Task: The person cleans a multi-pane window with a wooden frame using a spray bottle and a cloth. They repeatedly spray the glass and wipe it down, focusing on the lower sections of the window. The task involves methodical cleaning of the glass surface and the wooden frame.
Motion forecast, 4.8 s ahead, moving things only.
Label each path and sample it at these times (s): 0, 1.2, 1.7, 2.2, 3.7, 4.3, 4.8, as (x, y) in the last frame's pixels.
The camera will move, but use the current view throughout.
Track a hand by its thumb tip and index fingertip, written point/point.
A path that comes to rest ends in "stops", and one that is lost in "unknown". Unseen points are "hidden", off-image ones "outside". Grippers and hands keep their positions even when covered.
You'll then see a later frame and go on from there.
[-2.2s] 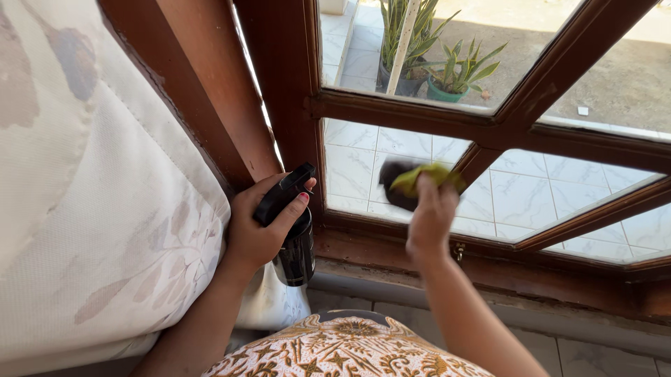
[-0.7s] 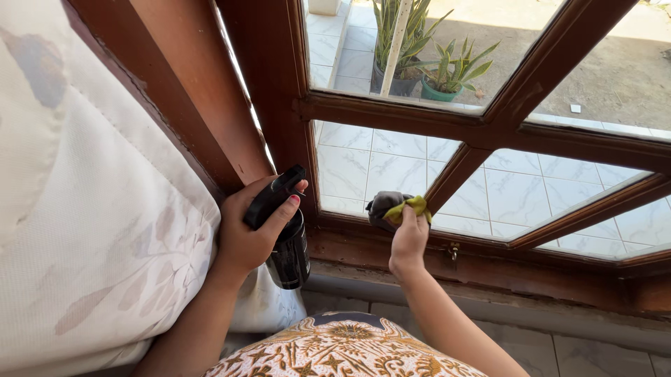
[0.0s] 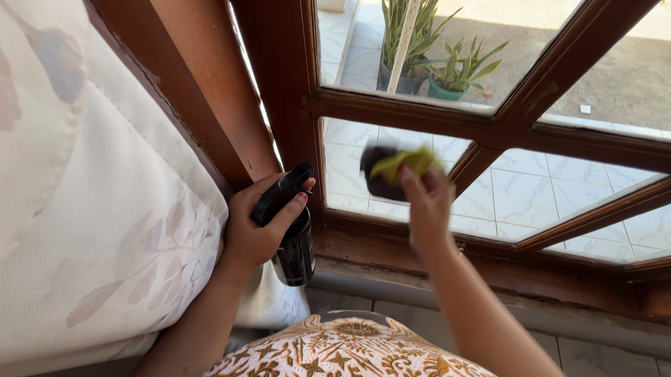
yellow and grey cloth: (396, 171) (396, 174) (381, 167) (371, 162) (344, 153) (359, 176) (357, 178)
left hand: (303, 199)/(307, 184) (306, 196)/(309, 181) (310, 196)/(314, 181) (315, 200)/(320, 188) (314, 204)/(318, 196) (312, 205)/(315, 191) (310, 203)/(315, 188)
right hand: (410, 172)/(402, 168) (405, 167)/(402, 159) (396, 155)/(392, 160) (379, 158)/(374, 160) (339, 151)/(355, 164) (323, 185)/(337, 184) (324, 186)/(338, 185)

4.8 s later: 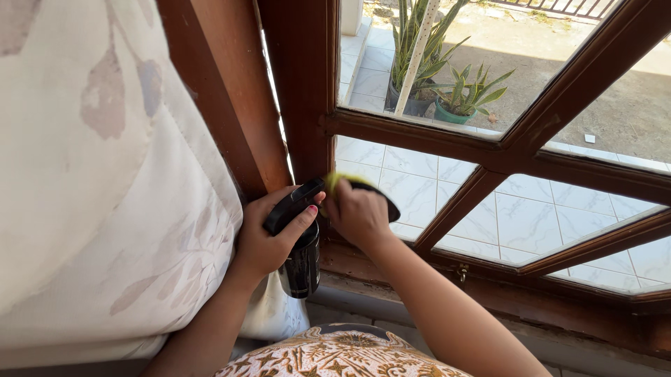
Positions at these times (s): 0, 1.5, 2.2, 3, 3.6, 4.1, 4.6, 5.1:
yellow and grey cloth: (359, 190) (359, 208) (410, 187) (397, 211) (385, 233) (384, 237) (383, 245) (381, 238)
right hand: (326, 195)/(339, 195) (362, 207)/(368, 212) (425, 178)/(420, 178) (438, 201)/(419, 197) (410, 229)/(401, 228) (412, 227)/(403, 227) (405, 231)/(398, 233) (390, 226)/(385, 232)

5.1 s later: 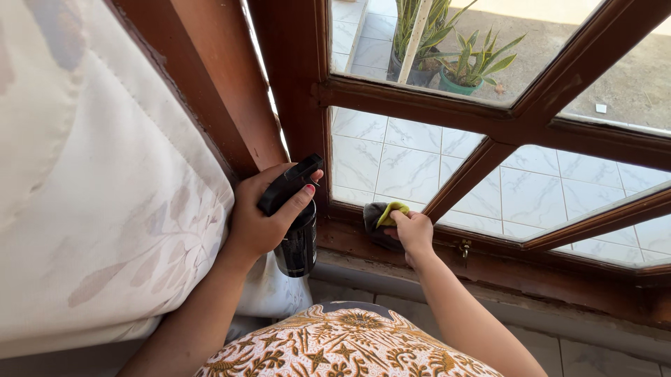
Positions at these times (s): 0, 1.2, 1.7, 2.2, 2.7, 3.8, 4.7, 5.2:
yellow and grey cloth: (385, 221) (354, 194) (347, 195) (346, 187) (342, 192) (341, 195) (354, 195) (372, 193)
right hand: (394, 209)/(389, 215) (362, 190)/(357, 197) (350, 193)/(349, 200) (345, 181)/(348, 187) (341, 189)/(347, 192) (341, 189)/(345, 192) (361, 187)/(366, 190) (384, 183)/(388, 184)

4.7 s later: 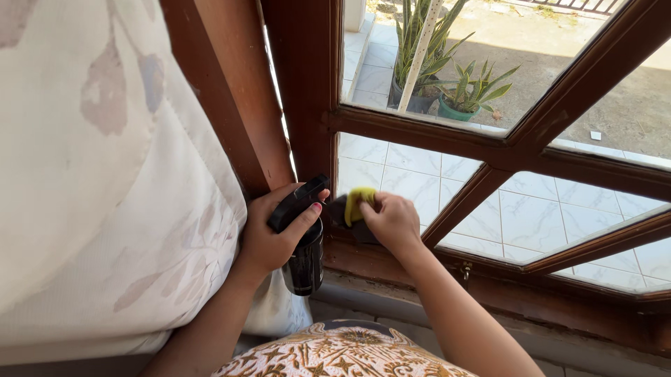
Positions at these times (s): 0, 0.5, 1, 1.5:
black spray bottle: (302, 240) (305, 237) (326, 244) (318, 249)
yellow and grey cloth: (354, 210) (372, 209) (382, 215) (390, 216)
left hand: (318, 207)/(323, 197) (321, 206)/(326, 194) (343, 223)/(346, 209) (334, 229)/(333, 216)
right hand: (362, 203)/(366, 206) (384, 199)/(388, 200) (395, 205)/(395, 207) (402, 205)/(406, 211)

